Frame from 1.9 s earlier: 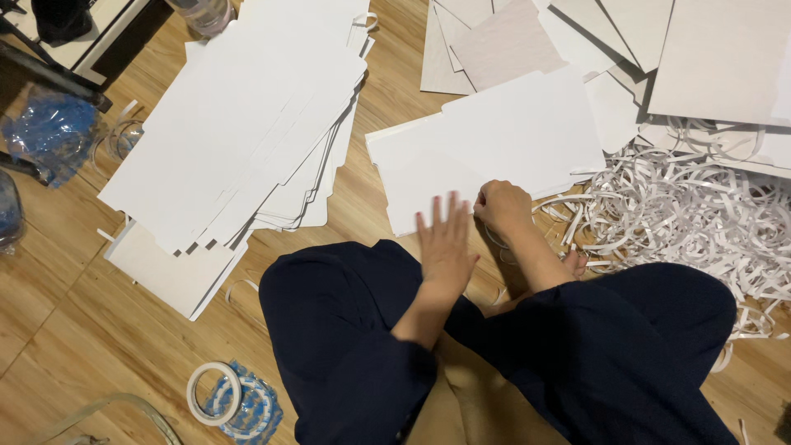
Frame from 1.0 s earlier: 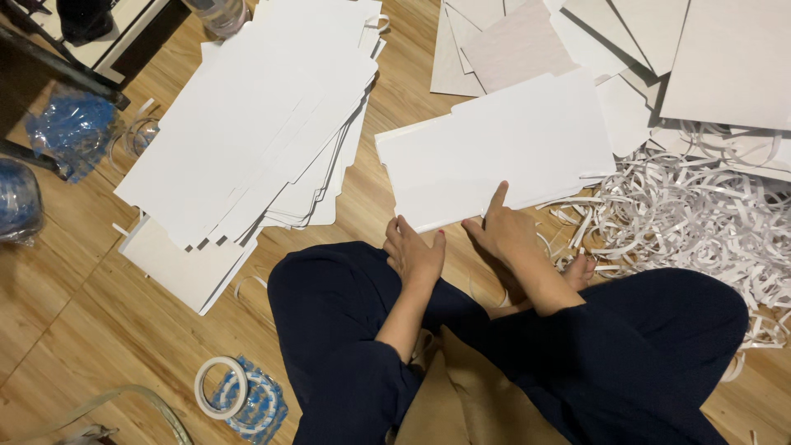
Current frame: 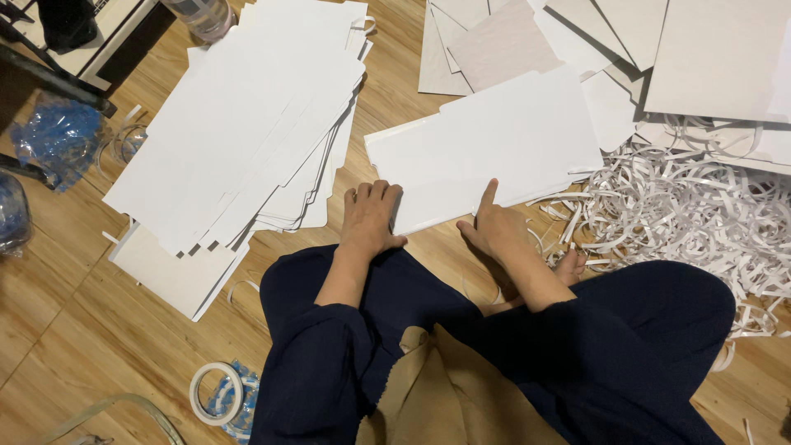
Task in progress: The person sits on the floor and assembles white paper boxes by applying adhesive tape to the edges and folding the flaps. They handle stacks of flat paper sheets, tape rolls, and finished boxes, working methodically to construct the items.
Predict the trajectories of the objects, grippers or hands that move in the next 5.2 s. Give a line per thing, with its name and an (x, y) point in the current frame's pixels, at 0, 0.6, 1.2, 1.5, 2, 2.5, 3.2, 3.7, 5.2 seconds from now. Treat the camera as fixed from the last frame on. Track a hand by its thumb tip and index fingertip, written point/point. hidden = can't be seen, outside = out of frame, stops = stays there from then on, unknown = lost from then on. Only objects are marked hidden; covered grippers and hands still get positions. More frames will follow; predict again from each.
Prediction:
white die-cut paper sheet: (486, 147) (489, 141) (426, 133) (237, 124) (230, 131) stops
thin, nearly empty tape roll: hidden hidden (504, 234) (454, 243) (432, 249) (429, 251) (502, 224) (503, 224) hidden
left hand: (403, 242)/(399, 191) (392, 212)/(378, 175) (323, 166)/(315, 151) (169, 223)/(155, 219) (357, 224)/(366, 219) (395, 235)/(387, 229) (397, 232)/(380, 221) (396, 231)/(380, 225) (429, 234)/(386, 210)
right hand: (459, 225)/(494, 186) (461, 227)/(493, 186) (493, 198)/(496, 205) (439, 221)/(436, 225) (406, 230)/(411, 230) (405, 230)/(411, 230) (471, 207)/(477, 205) (474, 209)/(479, 207) (460, 227)/(486, 192)

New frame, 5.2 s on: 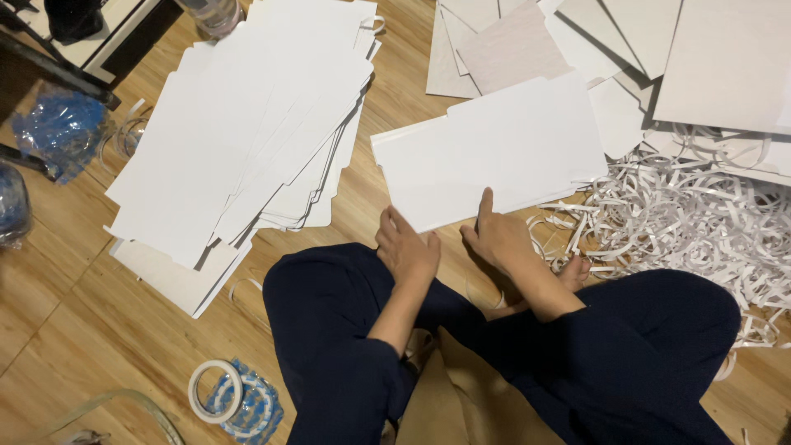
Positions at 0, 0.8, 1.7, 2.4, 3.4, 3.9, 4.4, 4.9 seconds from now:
white die-cut paper sheet: (491, 152) (377, 122) (235, 131) stops
thin, nearly empty tape roll: hidden (496, 243) (430, 252) (423, 256) (434, 258) (431, 257) (453, 242) (478, 226)
left hand: (433, 236)/(390, 210) (294, 181)/(289, 179) (368, 219)/(374, 216) (390, 234)/(391, 234) (393, 237)/(392, 230) (396, 237)/(392, 230) (402, 232)/(390, 229) (402, 231)/(390, 228)
right hand: (465, 229)/(491, 195) (479, 211)/(480, 214) (410, 229)/(415, 228) (410, 227)/(411, 229) (414, 230)/(419, 230) (409, 230)/(415, 229) (414, 223)/(420, 211) (451, 216)/(456, 215)

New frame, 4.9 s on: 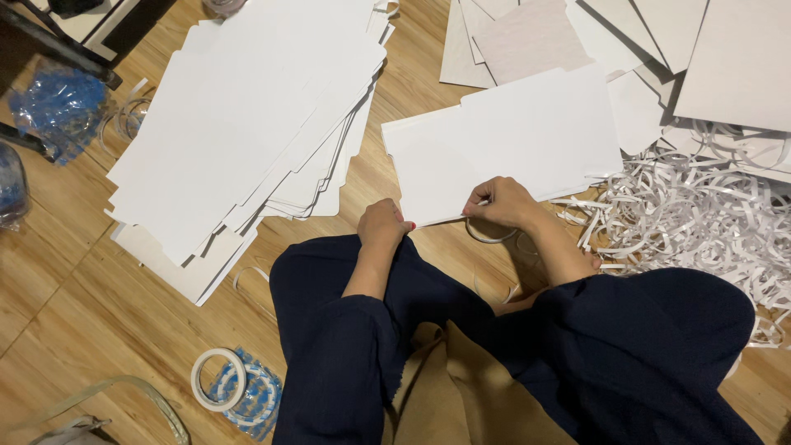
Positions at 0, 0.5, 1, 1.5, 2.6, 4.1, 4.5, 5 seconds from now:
thin, nearly empty tape roll: (491, 222) (474, 238) (459, 253) (462, 256) (463, 258) (444, 268) (478, 312) (449, 270)
left hand: (413, 225)/(400, 222) (412, 223)/(410, 215) (413, 223)/(418, 220) (413, 225)/(417, 224) (409, 222)/(417, 223) (430, 249)/(431, 236) (474, 285)/(489, 281) (443, 256)/(447, 243)
right hand: (464, 212)/(469, 211) (438, 218)/(448, 219) (444, 224)/(430, 218) (432, 226)/(434, 223) (427, 229)/(430, 227) (524, 212)/(501, 225) (560, 179)/(548, 167) (470, 246)/(463, 234)

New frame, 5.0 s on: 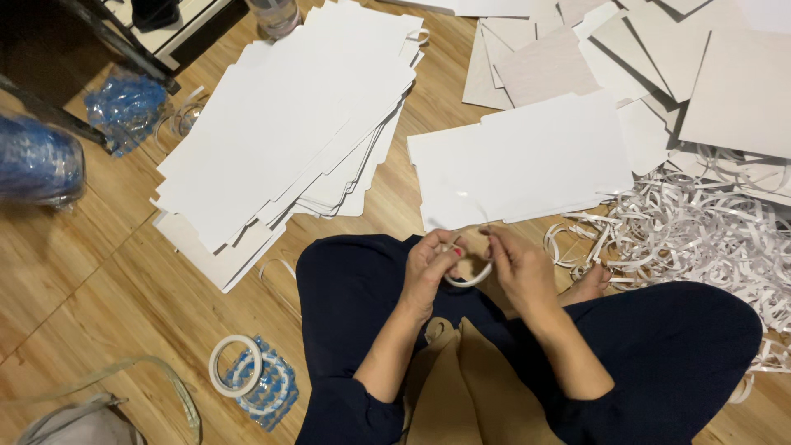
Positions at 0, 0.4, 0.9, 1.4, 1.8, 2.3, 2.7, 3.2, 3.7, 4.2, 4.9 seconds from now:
thin, nearly empty tape roll: (467, 260) (447, 265) (511, 265) (612, 260) (686, 257) stops
full white tape roll: (235, 366) (235, 366) (235, 366) (227, 369) (224, 243) (499, 254) (503, 286) (491, 250) (483, 237) (483, 240) (484, 255)
left hand: (461, 250)/(465, 240) (431, 229)/(488, 271) (418, 258)/(401, 225) (208, 370)/(195, 365) (199, 267)/(185, 250) (457, 253)/(486, 261) (486, 294)/(506, 288) (464, 248)/(482, 248) (472, 223)/(484, 232) (467, 236)/(477, 240) (470, 257)/(486, 260)
right hand: (487, 241)/(481, 231) (473, 262)/(458, 247) (539, 238)/(530, 216) unknown

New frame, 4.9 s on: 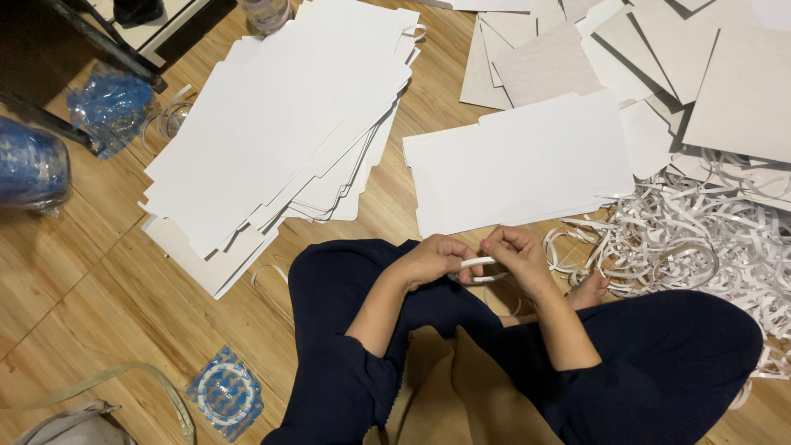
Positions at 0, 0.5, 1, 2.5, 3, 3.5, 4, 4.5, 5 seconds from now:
full white tape roll: (480, 268) (483, 269) (481, 276) (468, 244) (488, 260) (482, 255) (461, 257) (462, 257) (473, 253)
left hand: (465, 270)/(482, 273) (471, 265)/(483, 269) (472, 269)/(485, 271) (457, 238)/(471, 229) (448, 246)/(451, 251) (416, 229)/(418, 228) (412, 239)/(417, 231) (418, 241)/(417, 232) (426, 238)/(417, 231)
right hand: (481, 243)/(483, 251) (484, 241)/(487, 250) (482, 242)/(485, 251) (468, 248)/(479, 224) (493, 234)/(489, 224) (451, 238)/(457, 243) (438, 236)/(441, 242) (439, 237)/(441, 242) (444, 233)/(453, 236)

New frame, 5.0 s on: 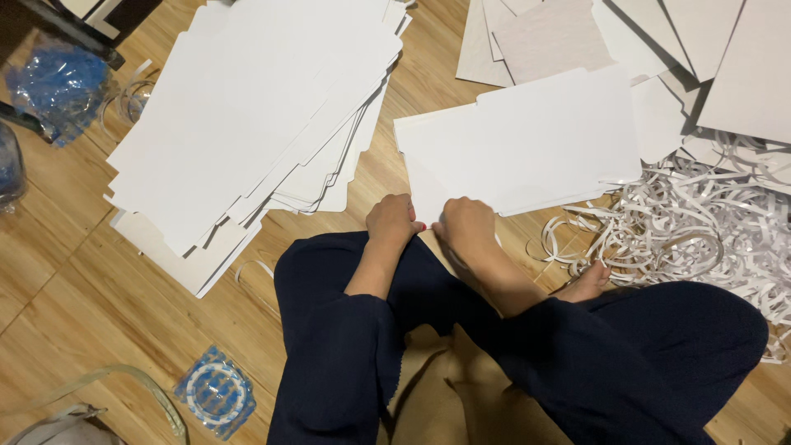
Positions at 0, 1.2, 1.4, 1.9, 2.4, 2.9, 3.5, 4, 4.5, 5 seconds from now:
white die-cut paper sheet: (517, 146) (517, 146) (517, 146) (520, 142) (523, 142) (522, 142) (524, 142) (526, 138) (522, 141) (426, 70)
full white tape roll: (475, 247) (527, 238) (529, 239) (544, 255) (547, 270) (537, 263) (535, 266) (533, 264) (535, 264) (537, 238)
left hand: (421, 227)/(412, 219) (431, 221)/(434, 186) (499, 248)/(501, 196) (468, 236)/(474, 189) (445, 218)/(451, 198) (421, 198)/(414, 181) (421, 218)/(423, 196) (429, 197)/(427, 185) (417, 172)/(432, 186) (321, 144)/(311, 134)
right hand: (441, 222)/(451, 224) (508, 207)/(508, 205) (507, 205)/(508, 203) (510, 194)/(541, 191) (530, 212)/(533, 227) (506, 220)/(530, 188) (506, 222)/(530, 190) (507, 219)/(529, 187) (509, 219)/(529, 189) (536, 230)/(533, 217)

